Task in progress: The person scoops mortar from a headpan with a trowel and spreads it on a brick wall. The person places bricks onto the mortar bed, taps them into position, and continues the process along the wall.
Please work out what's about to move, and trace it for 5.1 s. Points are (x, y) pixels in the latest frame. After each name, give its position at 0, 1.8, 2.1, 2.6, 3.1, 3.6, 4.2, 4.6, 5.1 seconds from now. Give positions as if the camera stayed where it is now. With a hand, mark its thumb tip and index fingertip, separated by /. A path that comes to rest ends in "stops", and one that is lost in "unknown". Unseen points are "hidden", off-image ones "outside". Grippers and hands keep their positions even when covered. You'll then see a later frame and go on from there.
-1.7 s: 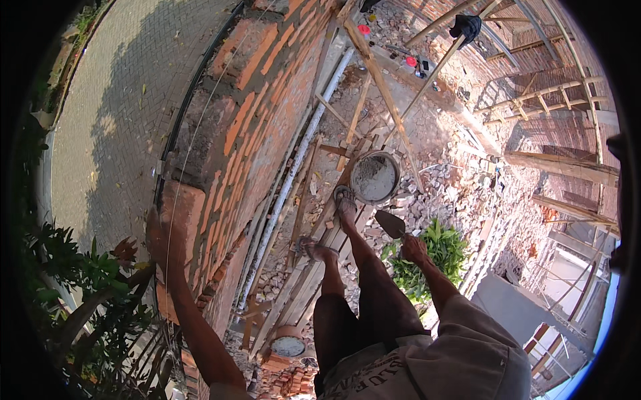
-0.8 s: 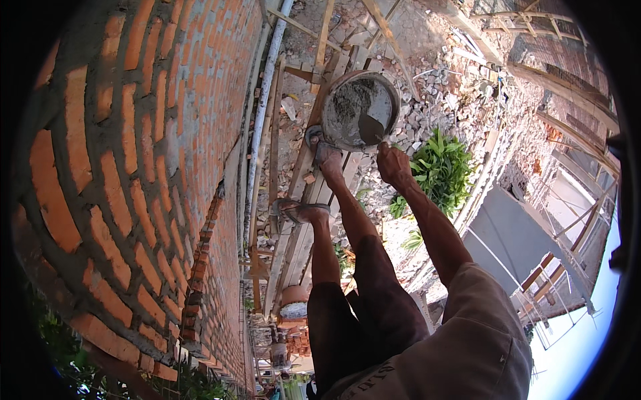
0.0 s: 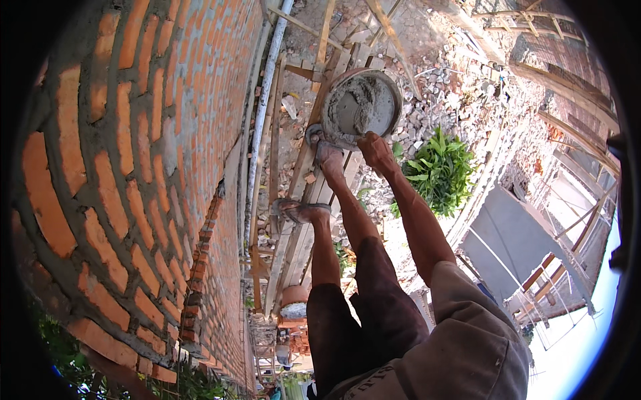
left hand: (82, 340)/(83, 326) (96, 284)/(101, 272) (106, 271)/(103, 271) (94, 288)/(107, 284) (100, 284)/(106, 278) (101, 283)/(112, 279) (101, 285)/(111, 277) (109, 275)/(121, 270) (93, 295)/(107, 288)

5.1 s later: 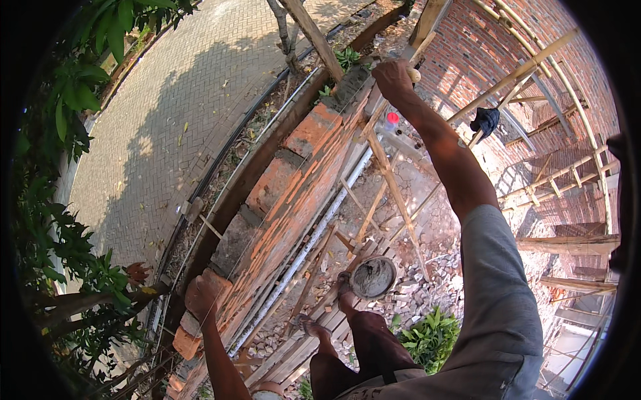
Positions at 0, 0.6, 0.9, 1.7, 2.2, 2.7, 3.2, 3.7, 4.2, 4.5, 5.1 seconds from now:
pointed steel trowel with wooden handle: (376, 66) (369, 75) (391, 84) (368, 273) (381, 279) (374, 285) (362, 281) (365, 289) (354, 185) (321, 111) (333, 143)
left hand: (199, 277)/(202, 282) (199, 280)/(201, 286) (197, 278)/(197, 279) (184, 288)/(178, 281) (162, 273)/(160, 272) (160, 274)/(158, 272) (169, 279)/(156, 269) (180, 282)/(168, 278) (193, 275)/(197, 283) (203, 279)/(195, 281) (196, 276)/(199, 281)
right hand: (382, 76)/(384, 79) (374, 87)/(374, 81) (393, 107)/(390, 111) (375, 292)/(378, 291) (382, 292)/(384, 289) (370, 297)/(373, 301) (357, 293)/(358, 296) (363, 305)/(362, 311) (352, 221)/(351, 227) (326, 122)/(312, 125) (342, 168)/(328, 170)

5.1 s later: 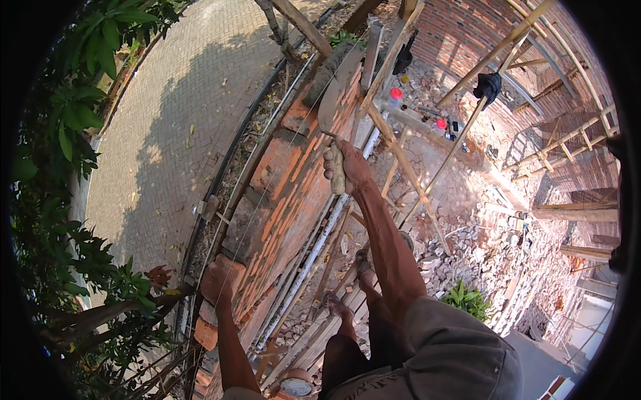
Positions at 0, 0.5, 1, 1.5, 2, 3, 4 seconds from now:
pointed steel trowel with wooden handle: (329, 117) (360, 99) (337, 96) (347, 120) (393, 258) (387, 259) (401, 260)
left hand: (212, 266)/(216, 272) (217, 265)/(221, 274) (214, 263)/(217, 269) (216, 263)/(223, 271) (205, 277)/(195, 269) (180, 267)/(174, 269) (178, 268)/(174, 271)
right hand: (340, 140)/(327, 144) (375, 116)/(384, 116) (377, 98)/(366, 99) (371, 133)/(382, 146) (402, 275)/(406, 272) (385, 268)/(388, 271) (398, 277)/(403, 275)

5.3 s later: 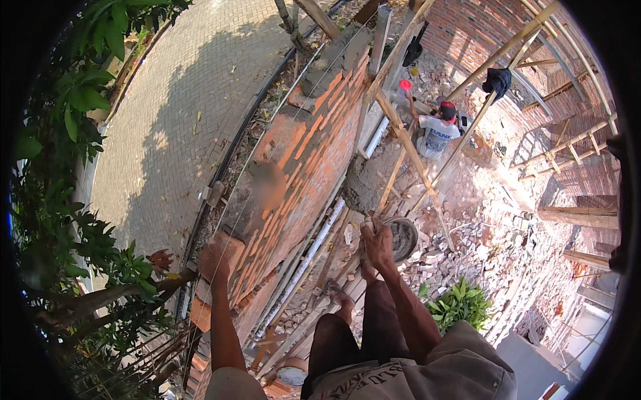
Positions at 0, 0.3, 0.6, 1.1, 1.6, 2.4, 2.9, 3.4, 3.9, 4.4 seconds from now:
pointed steel trowel with wooden handle: (365, 198) (303, 133) (286, 121) (303, 145) (348, 92) (300, 138) (321, 47) (296, 131) (341, 53) (308, 148)
right hand: (364, 226)/(365, 230) (300, 155)/(298, 160) (290, 136)/(275, 141) (311, 174)/(302, 180) (379, 125)/(383, 116) (316, 123)/(328, 133) (346, 56)/(347, 53) (310, 136)/(304, 125) (360, 58)/(363, 56) (345, 186)/(340, 162)

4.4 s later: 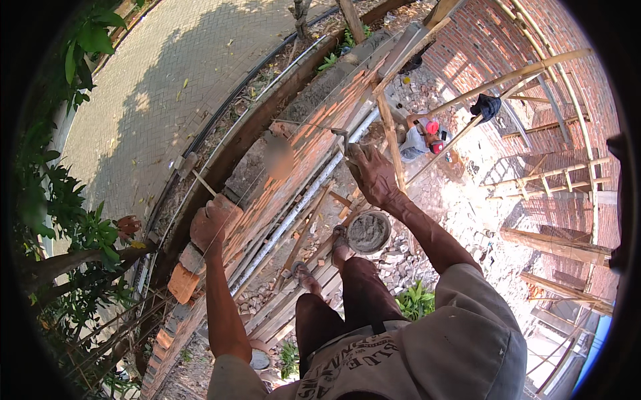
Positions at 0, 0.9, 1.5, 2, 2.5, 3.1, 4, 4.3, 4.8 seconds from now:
pointed steel trowel with wooden handle: (325, 128) (360, 237) (357, 239) (366, 244) (361, 223) (267, 126) (275, 136) (288, 131) (305, 122)
left hand: (209, 206)/(208, 215) (162, 205)/(159, 208) (161, 207)/(151, 202) (191, 205)/(190, 214) (218, 226)/(197, 218) (289, 361)/(285, 367) (280, 333)/(286, 336) (280, 340)/(287, 343) (278, 328)/(284, 333)
right hand: (352, 168)/(352, 147) (370, 247)/(373, 241) (354, 247)/(354, 252) (369, 261)/(367, 270) (385, 229)/(387, 234) (298, 117)/(296, 104) (290, 134)/(279, 125) (312, 140)/(302, 128) (333, 128)/(331, 125)

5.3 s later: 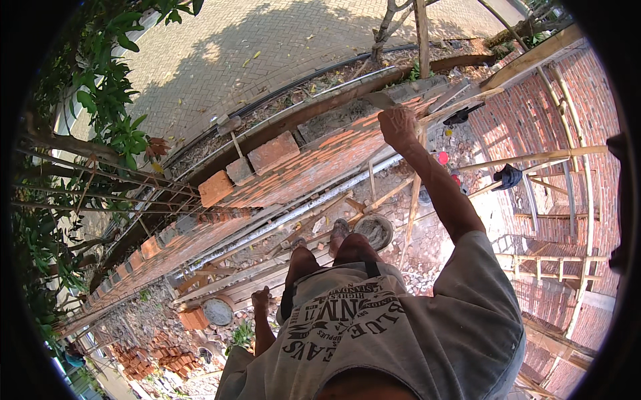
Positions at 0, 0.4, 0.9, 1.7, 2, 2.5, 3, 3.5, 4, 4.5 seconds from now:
pointed steel trowel with wooden handle: (382, 103) (349, 117) (347, 116) (319, 160) (382, 136) (364, 133) (365, 135) (364, 139) (358, 142) (378, 121)
left hand: (266, 285)/(268, 293) (264, 278)/(268, 285) (258, 276)/(261, 283) (238, 289)/(240, 297) (248, 286)/(251, 294) (249, 270)/(251, 276) (255, 279)/(258, 286) (258, 276)/(260, 283) (259, 278)/(261, 285) (255, 274)/(258, 281)
right hand: (390, 124)/(388, 124) (360, 144)/(358, 129) (364, 145)/(369, 136) (323, 180)/(331, 181) (374, 155)/(381, 159) (375, 153)/(375, 151) (376, 150)/(377, 150) (371, 153)/(372, 152) (366, 156)/(371, 153) (385, 128)/(385, 124)

